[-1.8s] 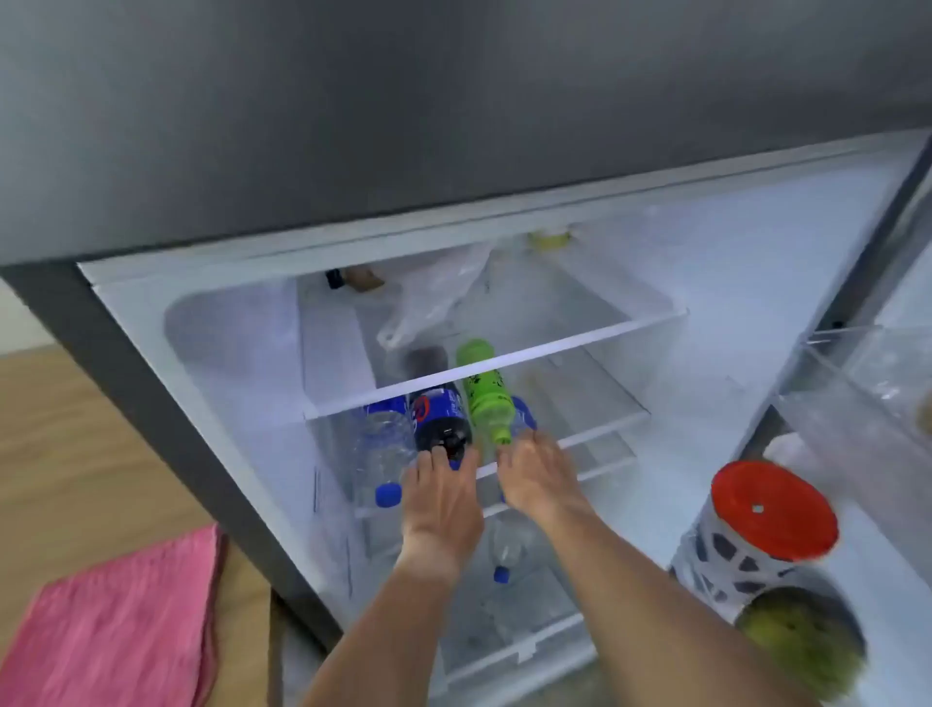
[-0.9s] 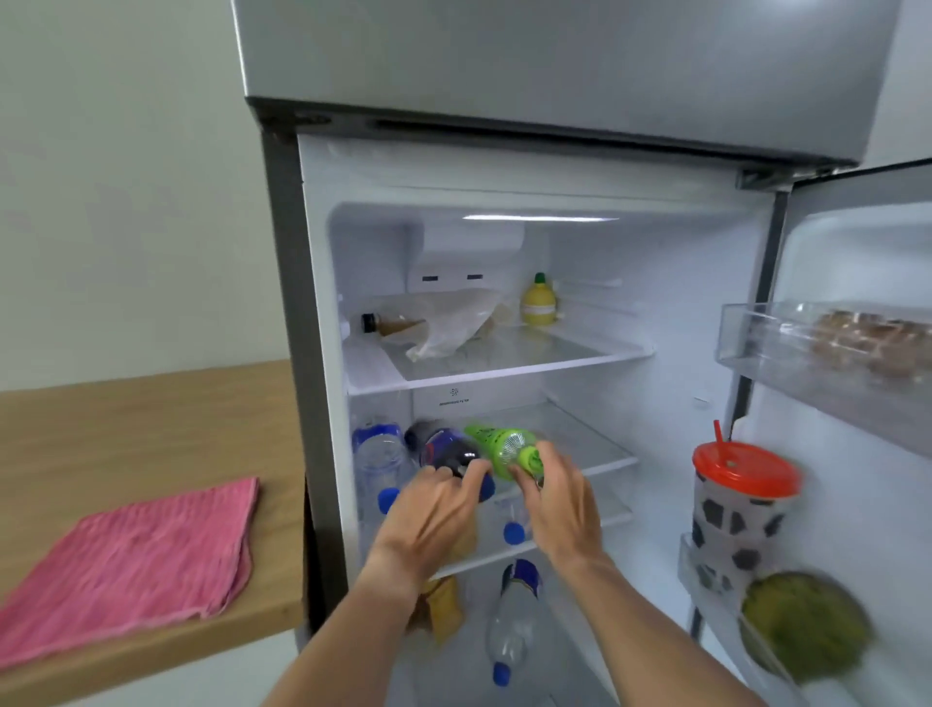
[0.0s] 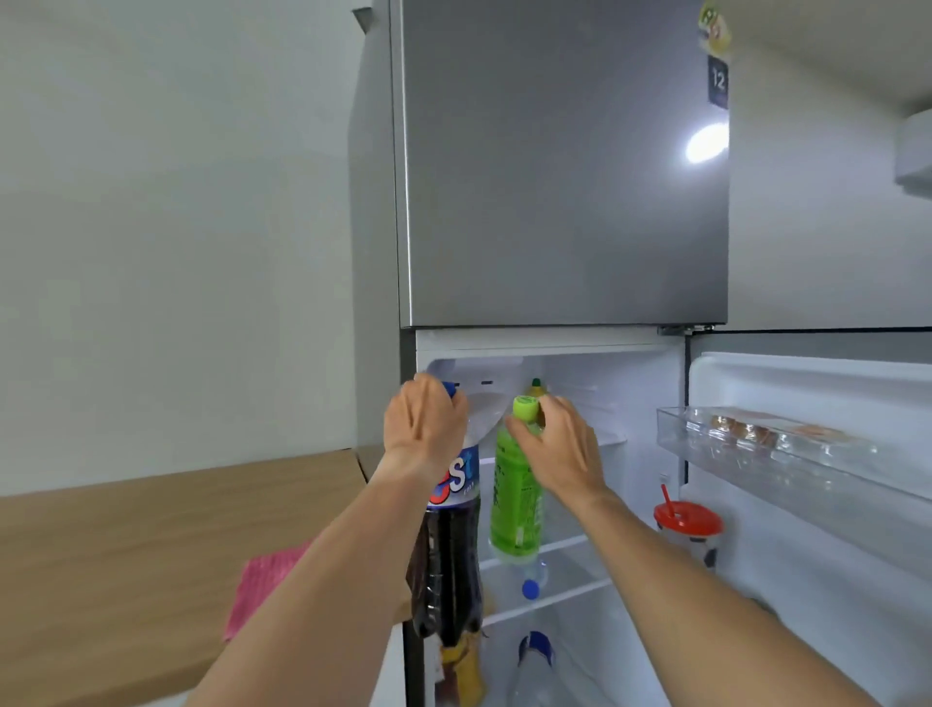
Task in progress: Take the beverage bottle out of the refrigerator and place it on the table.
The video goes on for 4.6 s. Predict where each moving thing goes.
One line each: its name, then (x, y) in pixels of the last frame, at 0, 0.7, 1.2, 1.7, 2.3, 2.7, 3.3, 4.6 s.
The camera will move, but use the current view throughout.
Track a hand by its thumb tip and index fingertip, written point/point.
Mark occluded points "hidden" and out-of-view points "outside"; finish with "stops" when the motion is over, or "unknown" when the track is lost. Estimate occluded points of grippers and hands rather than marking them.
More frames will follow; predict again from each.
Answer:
cola bottle with blue label: (449, 518) (264, 455) (240, 472) (240, 467) (234, 455) stops
green tea bottle: (517, 481) (339, 433) (300, 473) (295, 471) stops
large clear water bottle: (461, 508) (461, 508) (461, 508) (461, 508) (461, 508) (461, 508) (461, 508) (466, 482)
left hand: (447, 386)/(434, 399) (256, 319)/(249, 327) (234, 355)/(216, 366) (235, 365)/(212, 367) (286, 438)/(271, 420) (440, 488)/(433, 475) (491, 562)/(488, 535) (482, 462)/(468, 455)
right hand: (506, 416)/(526, 428) (317, 351)/(344, 363) (283, 397)/(307, 402) (285, 402)/(309, 410) (347, 448)/(374, 404) (483, 510)/(497, 480) (539, 566)/(548, 541) (537, 527)/(554, 498)

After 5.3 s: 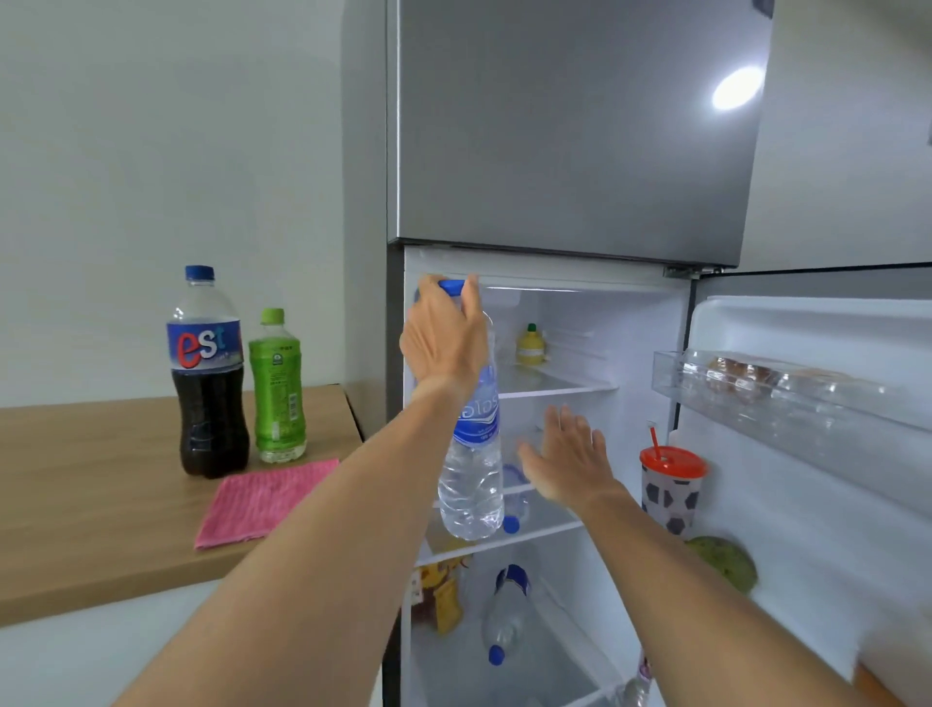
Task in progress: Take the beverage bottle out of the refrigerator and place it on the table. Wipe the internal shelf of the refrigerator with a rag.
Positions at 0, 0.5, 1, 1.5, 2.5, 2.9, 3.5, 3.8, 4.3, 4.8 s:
large clear water bottle: (470, 417) (302, 367) (137, 390) (79, 380) (55, 378) (55, 378) hidden hidden hidden hidden
pink rag: (262, 501) (262, 501) (262, 501) (275, 488) (416, 567) (580, 558) (563, 467) (574, 460) (529, 450) (519, 458)
left hand: (463, 275)/(452, 290) (282, 167)/(274, 197) (111, 199)/(104, 224) (65, 221)/(47, 228) (373, 436)/(361, 403) (470, 478)/(472, 484) (493, 467)/(470, 461) (472, 462)/(452, 457) stops
right hand: (525, 441)/(549, 406) (387, 378)/(415, 362) (242, 469)/(274, 449) (193, 503)/(248, 460) (410, 520)/(412, 557) (571, 506)/(565, 527) (568, 447)/(575, 432) (559, 437)/(554, 434) (515, 436)/(509, 444) (489, 462)/(490, 444)

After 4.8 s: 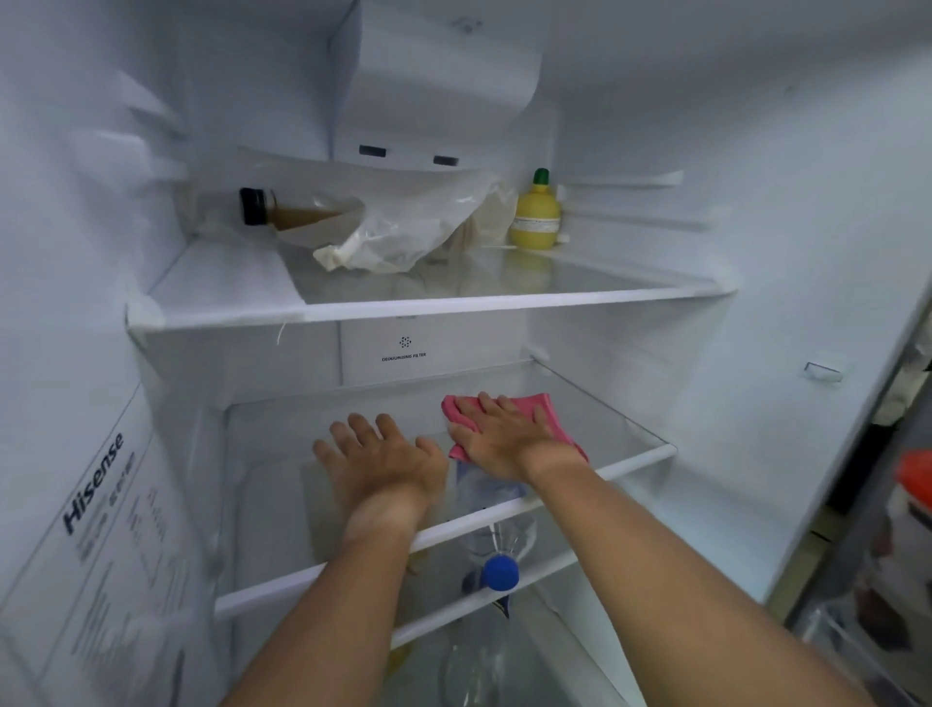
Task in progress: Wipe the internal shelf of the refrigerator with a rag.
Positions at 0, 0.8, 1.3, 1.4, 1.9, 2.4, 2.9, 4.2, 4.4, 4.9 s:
pink rag: (510, 423) (580, 420) (477, 437) (471, 448) (562, 421) (474, 447) (381, 395) (347, 423) (360, 448) (458, 455)
left hand: (415, 438)/(377, 418) (369, 437)/(344, 429) (368, 435)/(342, 421) (369, 437)/(342, 423) (363, 439)/(339, 425) (374, 438)/(341, 423) (366, 437)/(342, 411) (330, 447)/(299, 439) (323, 463)/(274, 447) (316, 489)/(278, 461)
right hand: (454, 433)/(456, 395) (545, 399)/(553, 387) (439, 454)/(426, 406) (431, 470)/(415, 421) (515, 410)/(527, 386) (437, 460)/(428, 412) (364, 418)/(349, 385) (345, 437)/(328, 413) (352, 468)/(332, 435) (439, 478)/(422, 445)

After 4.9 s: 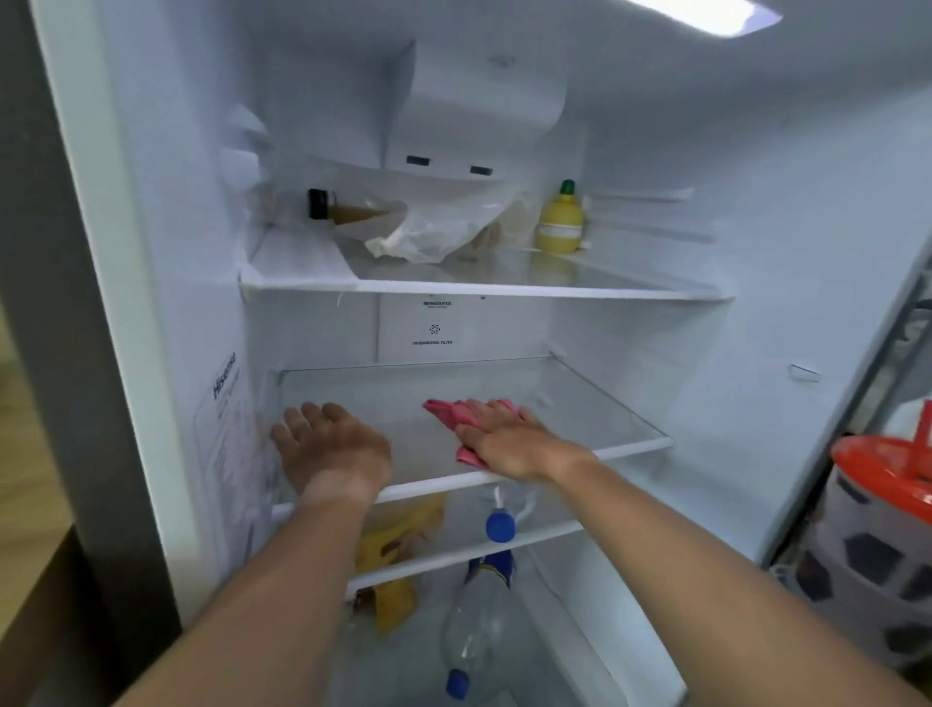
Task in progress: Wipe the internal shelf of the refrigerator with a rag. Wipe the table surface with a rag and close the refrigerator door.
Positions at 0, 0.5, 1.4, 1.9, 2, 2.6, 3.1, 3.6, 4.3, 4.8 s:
pink rag: (473, 426) (633, 368) (458, 433) (434, 465) (440, 473) (414, 514) outside hidden hidden outside
left hand: (352, 438)/(322, 414) (350, 432)/(322, 413) (341, 448)/(322, 429) (338, 450)/(328, 436) (342, 453)/(335, 441) (341, 512)/(335, 469) (322, 690)/(334, 597) (58, 617)/(160, 600) outside outside
right hand: (455, 443)/(443, 415) (637, 357)/(619, 378) (435, 439)/(425, 410) (403, 463)/(381, 437) (406, 471)/(385, 443) (412, 539)/(387, 485) outside/(383, 644) outside/(167, 523) unknown

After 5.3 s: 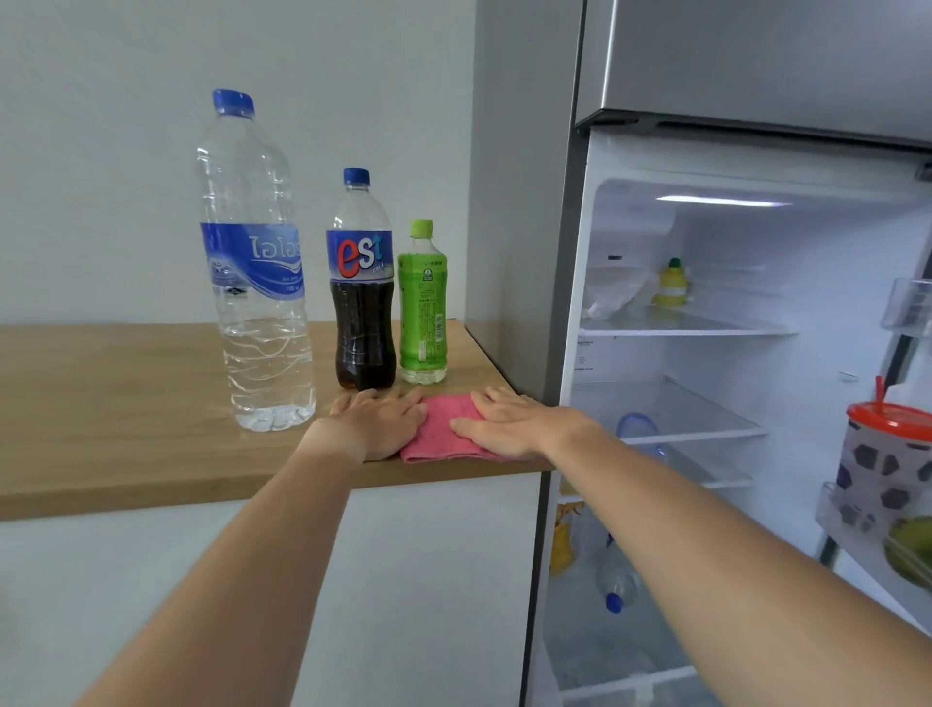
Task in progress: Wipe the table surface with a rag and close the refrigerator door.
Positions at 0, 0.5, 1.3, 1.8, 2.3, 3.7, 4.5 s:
lower refrigerator door: (891, 466) (891, 466) (891, 466) outside outside (896, 598) (810, 504)
left hand: (423, 402)/(419, 383) (422, 394)/(420, 384) (621, 470)/(593, 428) (611, 493)/(582, 432) (599, 482)/(579, 431) (488, 443)/(470, 416) (507, 457)/(491, 440)
right hand: (452, 419)/(473, 388) (450, 402)/(468, 379) (797, 539)/(832, 517) (927, 655)/outside (772, 591)/(811, 546) (586, 442)/(627, 347) (566, 418)/(587, 344)

